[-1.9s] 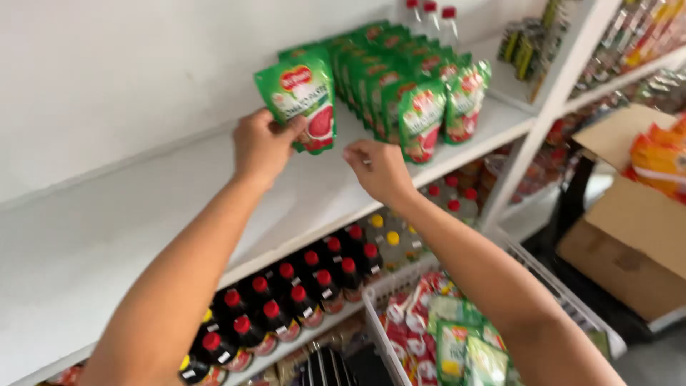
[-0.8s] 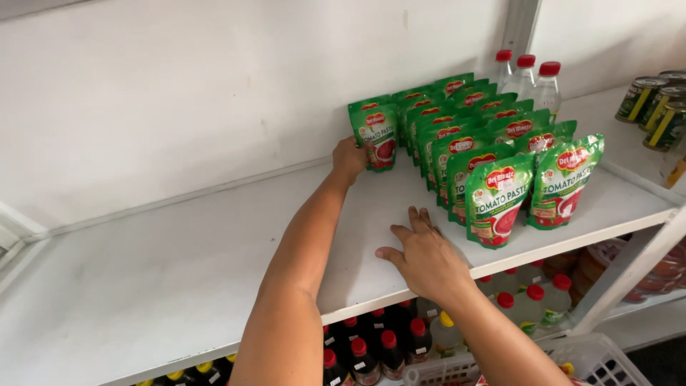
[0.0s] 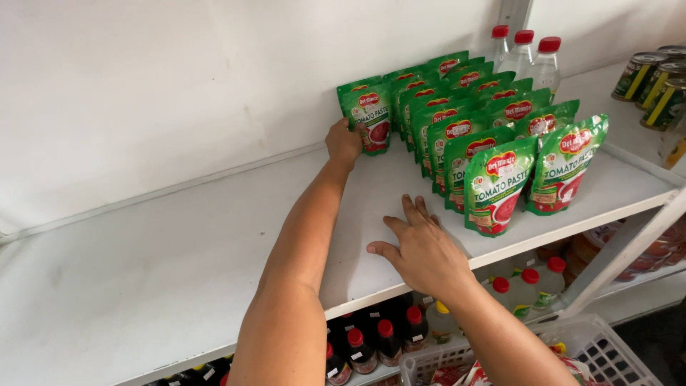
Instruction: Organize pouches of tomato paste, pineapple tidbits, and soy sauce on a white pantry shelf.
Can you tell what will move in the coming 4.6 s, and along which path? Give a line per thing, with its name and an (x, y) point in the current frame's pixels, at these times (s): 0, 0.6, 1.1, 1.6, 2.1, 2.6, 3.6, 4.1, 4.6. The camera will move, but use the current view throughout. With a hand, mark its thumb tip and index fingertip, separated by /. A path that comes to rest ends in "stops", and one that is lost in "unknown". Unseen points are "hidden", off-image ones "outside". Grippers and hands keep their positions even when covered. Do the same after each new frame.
left hand: (363, 125)/(358, 127) (365, 122)/(360, 125) (361, 102)/(344, 110) outside outside outside outside outside outside
right hand: (372, 248)/(388, 218) (371, 247)/(390, 216) (391, 226)/(399, 213) (540, 358)/(533, 345) outside/(556, 378) outside outside outside outside

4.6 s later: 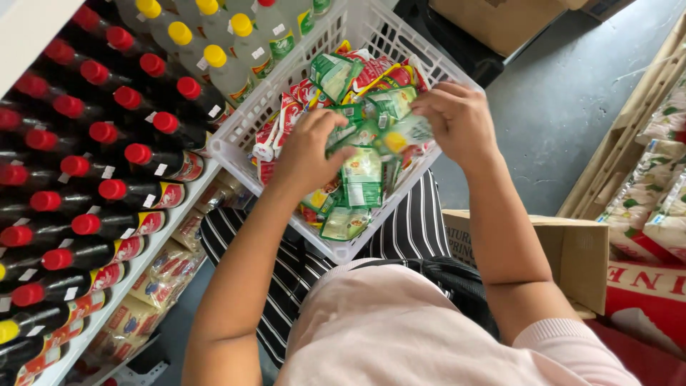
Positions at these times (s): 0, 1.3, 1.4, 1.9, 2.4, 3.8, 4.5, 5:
green tomato paste pouch: (407, 134) (379, 108) (350, 125) (263, 167) (285, 186) (273, 185) (153, 134) outside
green pineapple tidbits pouch: hidden (291, 145) (292, 147) (283, 153) (275, 160) stops
left hand: (346, 149)/(341, 131) (294, 148)/(283, 141) (291, 145)/(288, 143) (256, 160)/(256, 143) (265, 169)/(264, 171) (238, 166)/(250, 179) (178, 172)/(154, 139) outside
right hand: (425, 108)/(417, 107) (386, 140)/(400, 99) (370, 140)/(381, 93) (293, 184)/(294, 142) (287, 169)/(284, 169) (292, 153)/(295, 177) (197, 83)/(172, 99) outside

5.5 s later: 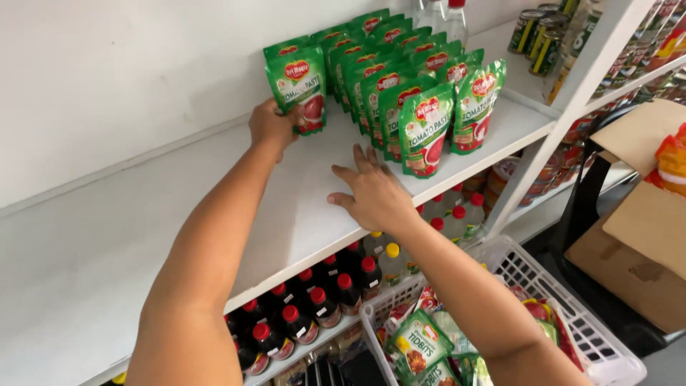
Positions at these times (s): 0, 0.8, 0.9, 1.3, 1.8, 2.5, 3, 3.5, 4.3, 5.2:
green tomato paste pouch: (452, 330) (452, 330) (452, 330) (452, 330) (452, 330) (452, 330) (459, 320) (455, 316) (471, 307) (444, 359)
green pineapple tidbits pouch: (420, 343) (420, 343) (420, 343) (420, 343) (420, 343) (425, 324) (403, 303) (400, 304) (415, 318) hidden
left hand: (303, 104)/(300, 106) (311, 108)/(304, 109) (311, 108)/(303, 108) (306, 107)/(268, 103) (403, 302)/(394, 285) (424, 341)/(406, 300) (414, 311)/(385, 295) (411, 310)/(382, 295) (420, 324)/(391, 293) (417, 319)/(409, 319)
right hand: (331, 199)/(335, 164) (327, 201)/(334, 169) (326, 201)/(334, 169) (327, 195)/(340, 166) (431, 243)/(428, 232) (484, 310)/(484, 304) (451, 335)/(448, 308) (458, 319)/(450, 303) (480, 286)/(474, 277) (421, 328)/(416, 324)

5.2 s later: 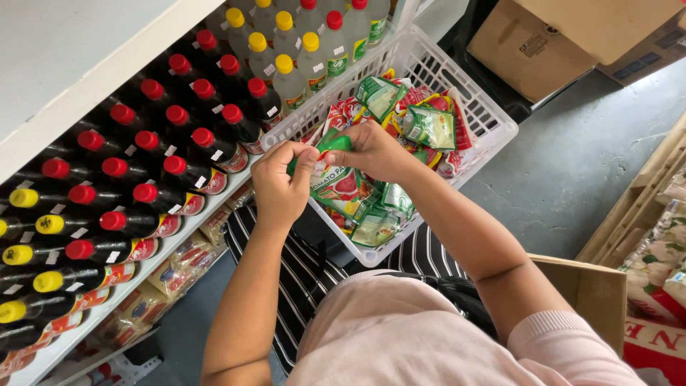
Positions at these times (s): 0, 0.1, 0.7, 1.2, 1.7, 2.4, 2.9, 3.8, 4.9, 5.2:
green tomato paste pouch: (339, 179) (336, 176) (333, 195) (328, 189) (324, 202) (325, 207) (319, 193) (260, 86) outside outside
left hand: (316, 149)/(309, 152) (321, 151)/(312, 149) (314, 165)/(310, 155) (320, 161)/(306, 155) (316, 169)/(311, 161) (312, 164)/(300, 154) (303, 181)/(298, 175) (273, 133)/(255, 95) outside outside
right hand: (326, 160)/(321, 158) (326, 157)/(323, 158) (322, 162)/(321, 159) (321, 155)/(323, 162) (318, 180)/(326, 186) (314, 182)/(316, 179) (333, 151)/(360, 176) (297, 23)/(287, 64) outside outside

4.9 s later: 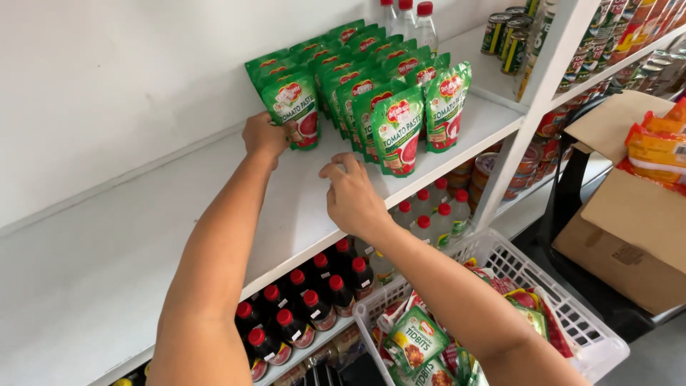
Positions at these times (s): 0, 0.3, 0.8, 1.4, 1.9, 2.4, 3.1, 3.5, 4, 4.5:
green tomato paste pouch: (296, 112) (299, 113) (300, 115) (299, 92) stops
green pineapple tidbits pouch: (416, 338) (416, 338) (416, 338) (416, 338) (413, 323) (414, 324) (406, 328) (397, 330) (395, 306) (365, 287)
left hand: (296, 123)/(291, 120) (297, 124)/(292, 121) (298, 124)/(285, 121) (334, 235)/(322, 227) (413, 332)/(398, 306) (413, 340)/(403, 311) (394, 310)/(395, 308) (376, 308)/(382, 313) (378, 306)/(377, 309) (353, 288)/(355, 294)
right hand: (336, 188)/(324, 174) (334, 195)/(322, 177) (330, 191)/(323, 176) (400, 257)/(396, 243) (426, 316)/(428, 302) (425, 324)/(431, 304) (414, 302)/(410, 314) (408, 300)/(426, 321) (404, 282)/(405, 300) (384, 332)/(380, 332)

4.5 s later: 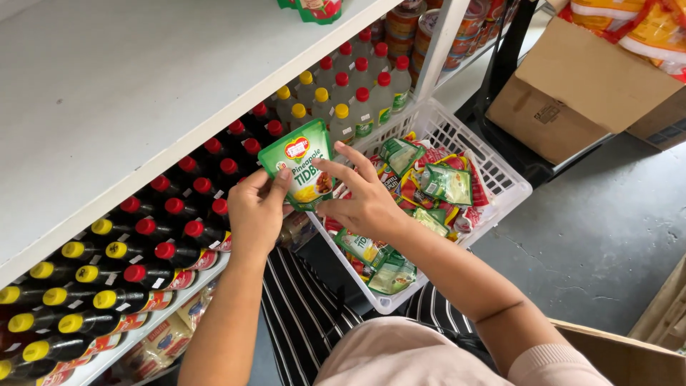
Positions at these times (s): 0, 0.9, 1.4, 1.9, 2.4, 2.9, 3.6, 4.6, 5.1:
green pineapple tidbits pouch: (302, 166) (281, 180) (264, 173) (273, 129) outside outside outside hidden hidden
left hand: (289, 169)/(293, 177) (270, 187)/(268, 198) (255, 181)/(256, 186) (253, 143)/(262, 138) outside outside outside (351, 195)/(348, 188) (353, 230)/(347, 223)
right hand: (325, 211)/(321, 210) (325, 191)/(325, 188) (309, 202)/(309, 192) (301, 119)/(299, 113) outside (247, 37)/(258, 26) (241, 44)/(257, 27) (372, 168)/(372, 170) (371, 184)/(370, 180)

